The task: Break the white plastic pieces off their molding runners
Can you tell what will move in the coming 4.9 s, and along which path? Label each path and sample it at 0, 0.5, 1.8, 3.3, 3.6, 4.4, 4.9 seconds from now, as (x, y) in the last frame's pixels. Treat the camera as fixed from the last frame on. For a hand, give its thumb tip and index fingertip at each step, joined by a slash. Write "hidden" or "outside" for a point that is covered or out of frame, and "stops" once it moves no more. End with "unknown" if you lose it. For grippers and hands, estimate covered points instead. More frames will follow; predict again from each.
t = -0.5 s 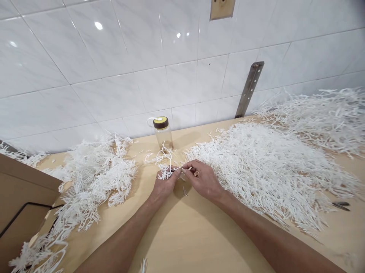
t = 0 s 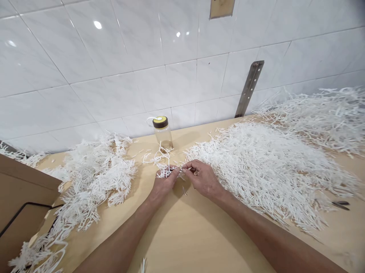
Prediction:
left hand: (183, 168)/(179, 174) (182, 169)/(181, 175) (181, 164)/(172, 175) (175, 162)/(170, 169) (175, 162)/(173, 171) (182, 166)/(176, 177) (182, 166)/(174, 179)
right hand: (185, 170)/(183, 171) (186, 171)/(184, 174) (191, 164)/(190, 164) (182, 177)/(180, 180) (188, 170)/(185, 169) (181, 173)/(180, 174) (183, 174)/(183, 177)

